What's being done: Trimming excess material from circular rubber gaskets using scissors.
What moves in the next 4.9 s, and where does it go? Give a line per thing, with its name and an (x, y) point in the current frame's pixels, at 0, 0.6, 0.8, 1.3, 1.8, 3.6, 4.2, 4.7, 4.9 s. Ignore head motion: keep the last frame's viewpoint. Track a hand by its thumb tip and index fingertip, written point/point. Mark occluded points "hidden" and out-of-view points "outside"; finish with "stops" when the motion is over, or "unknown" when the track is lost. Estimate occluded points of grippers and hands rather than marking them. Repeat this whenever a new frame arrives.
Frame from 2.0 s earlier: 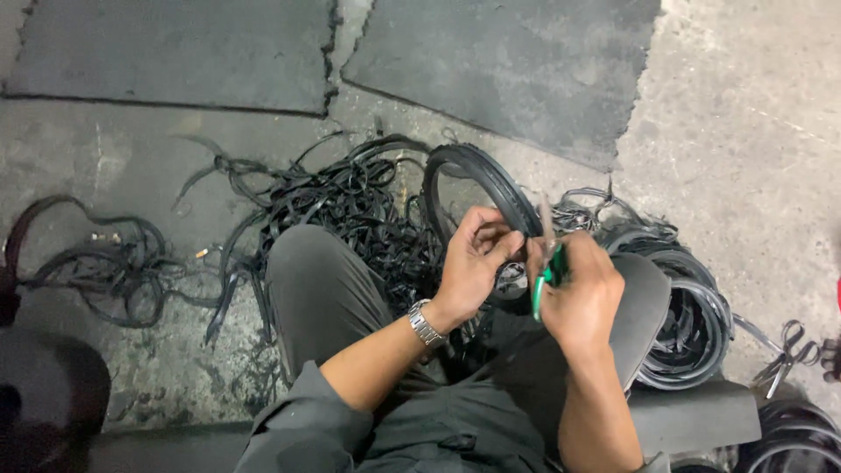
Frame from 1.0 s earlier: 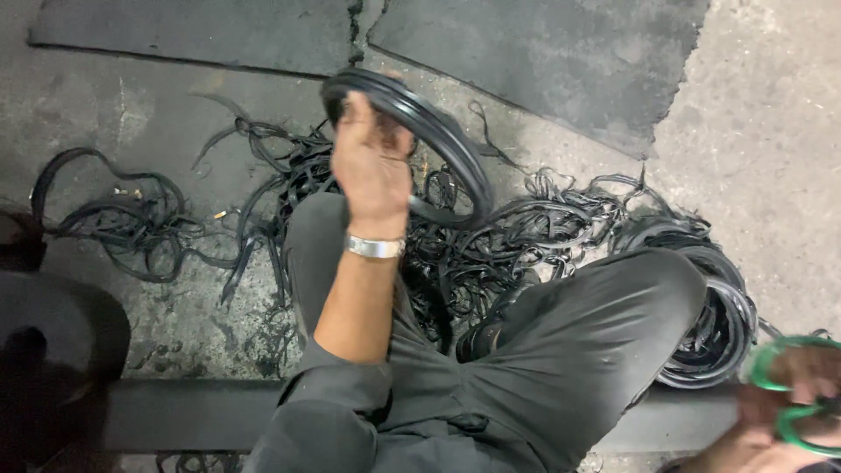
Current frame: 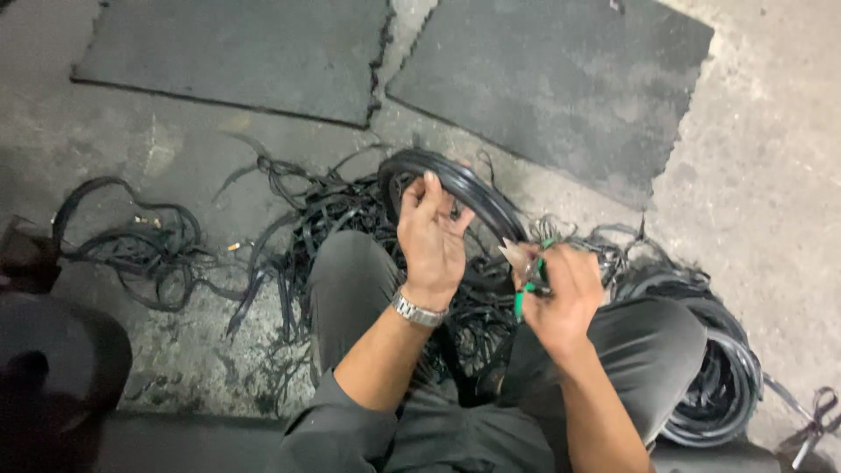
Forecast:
black rubber gasket ring: (460, 200) (487, 213) (489, 214) (496, 214) (509, 245) (442, 282) (548, 196) (505, 210) (500, 217)
green-handled scissors: (530, 273) (534, 253) (535, 258) (542, 271) (550, 279) hidden (629, 241) (588, 233) (574, 247)
left hand: (428, 179)/(436, 175) (511, 217)/(515, 213) (519, 224)/(523, 215) (537, 229)/(535, 226) (540, 235)/(538, 223) (426, 290)/(455, 278) (514, 138)/(575, 148) (473, 165)/(523, 152) (466, 174)/(513, 175)
right hand: (520, 263)/(536, 250) (533, 269)/(552, 236) (533, 277)/(549, 246) (540, 275)/(557, 261) (547, 284)/(557, 257) unknown

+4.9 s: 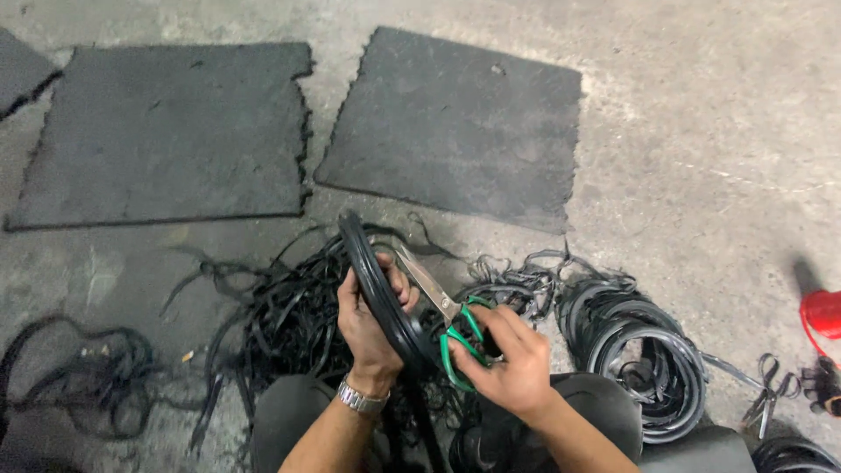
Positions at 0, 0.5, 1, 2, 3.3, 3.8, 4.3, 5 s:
black rubber gasket ring: (385, 300) (361, 297) (350, 299) (346, 305) (351, 305) (352, 307) (360, 306) (359, 309)
green-handled scissors: (451, 314) (464, 345) (468, 367) (478, 358) (477, 359) (479, 360) (473, 358) (481, 360)
left hand: (347, 268)/(388, 260) (324, 275)/(369, 273) (304, 294)/(364, 272) (310, 292)/(363, 272) (316, 292)/(369, 274) (321, 293)/(373, 273) (336, 294)/(385, 278) (342, 295)/(390, 279)
right hand: (454, 340)/(472, 309) (471, 376)/(481, 334) (475, 392)/(486, 347) (489, 384)/(492, 350) (490, 382)/(493, 349) (492, 390)/(498, 349) (484, 386)/(490, 349) (492, 388)/(498, 348)

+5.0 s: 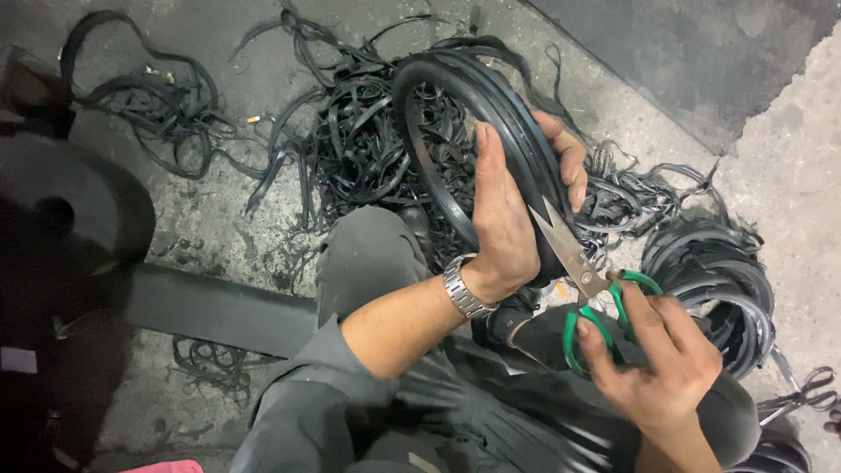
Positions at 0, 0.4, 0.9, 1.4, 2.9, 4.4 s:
black rubber gasket ring: (489, 158) (491, 158) (495, 159) (502, 162) (566, 187) (506, 181)
green-handled scissors: (589, 281) (591, 279) (599, 278) (601, 285) (622, 277) (585, 326)
left hand: (476, 127)/(555, 136) (497, 152)/(572, 154) (502, 156)/(571, 158) (519, 173)/(585, 174) (529, 179)/(617, 163) (474, 155)/(555, 170)
right hand: (583, 314)/(623, 281) (581, 315)/(626, 281) (596, 312)/(630, 285) (590, 320)/(638, 288) (585, 306)/(620, 275) (575, 354)/(614, 328)

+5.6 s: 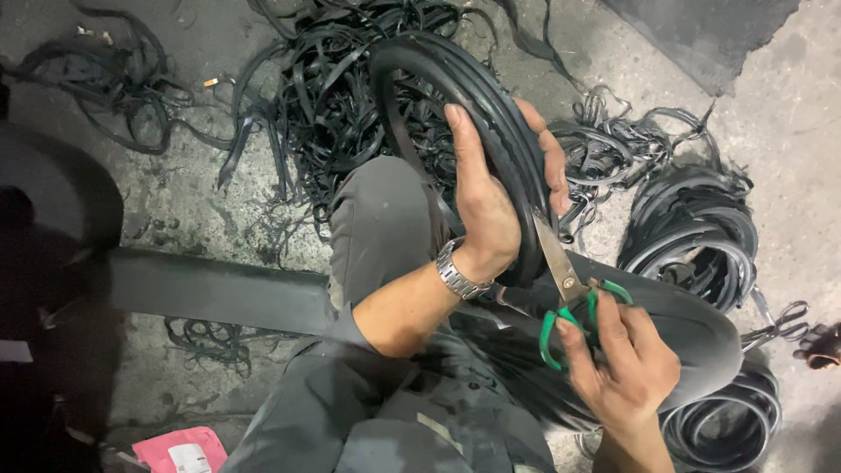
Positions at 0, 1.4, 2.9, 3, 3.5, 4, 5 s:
black rubber gasket ring: (473, 147) (473, 145) (508, 149) (510, 149) (503, 143) (505, 142) (509, 147)
green-handled scissors: (570, 286) (579, 275) (582, 277) (579, 277) (580, 280) (595, 288) (671, 277)
left hand: (444, 114)/(538, 126) (464, 121)/(555, 137) (500, 142)/(586, 177) (499, 141)/(586, 176) (499, 148)/(584, 183) (512, 156)/(593, 187) (534, 169)/(609, 203)
right hand: (562, 315)/(598, 290) (572, 307)/(607, 283) (565, 308)/(614, 280) (561, 307)/(613, 278) (569, 313)/(611, 286) (585, 319)/(627, 288) (658, 294)/(660, 268)

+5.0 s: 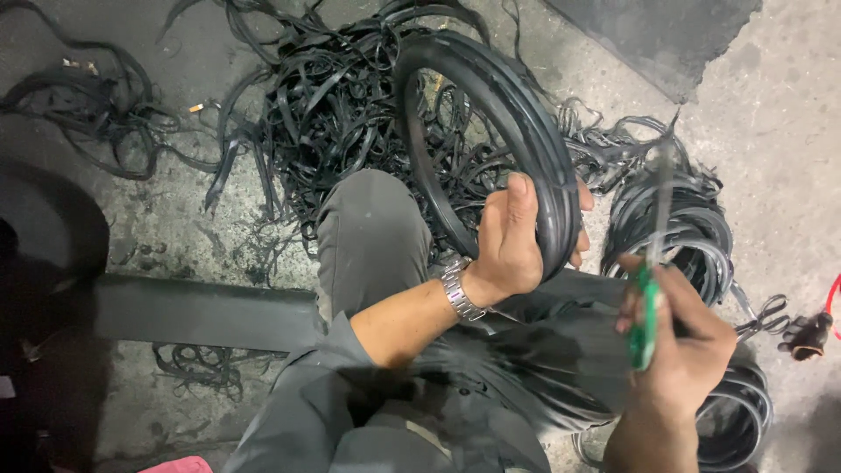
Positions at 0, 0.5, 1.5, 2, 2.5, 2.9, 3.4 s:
black rubber gasket ring: (489, 155) (504, 169) (488, 172) (485, 165) (478, 162) (472, 161) (487, 161)
green-handled scissors: (650, 273) (595, 248) (679, 303) (573, 292) (570, 283) (567, 276) (579, 264)
left hand: (513, 175)/(587, 205) (505, 169)/(572, 201) (455, 121)/(532, 156) (458, 128)/(539, 166) (456, 130)/(539, 162) (456, 132)/(538, 162) (483, 141)/(560, 179)
right hand: (639, 291)/(640, 265) (557, 285)/(583, 253) (678, 315)/(690, 298) (567, 324)/(601, 297) (564, 315)/(599, 289) (565, 312)/(598, 286) (574, 302)/(609, 275)

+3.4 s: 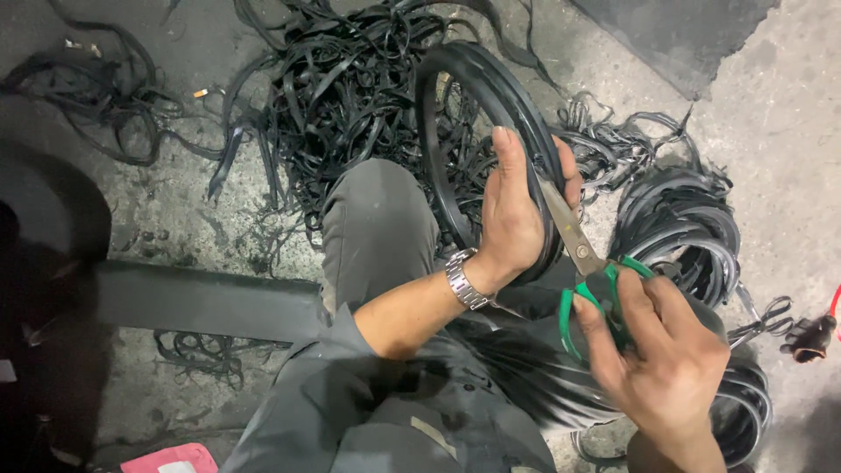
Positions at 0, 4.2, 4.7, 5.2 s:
black rubber gasket ring: (494, 155) outside (487, 37) (492, 124)
green-handled scissors: (587, 260) hidden hidden (591, 228)
left hand: (490, 134)/(569, 173) (485, 18)/outside outside/(537, 16) (444, 59)/(529, 82)
right hand: (582, 299)/(618, 271) outside unknown

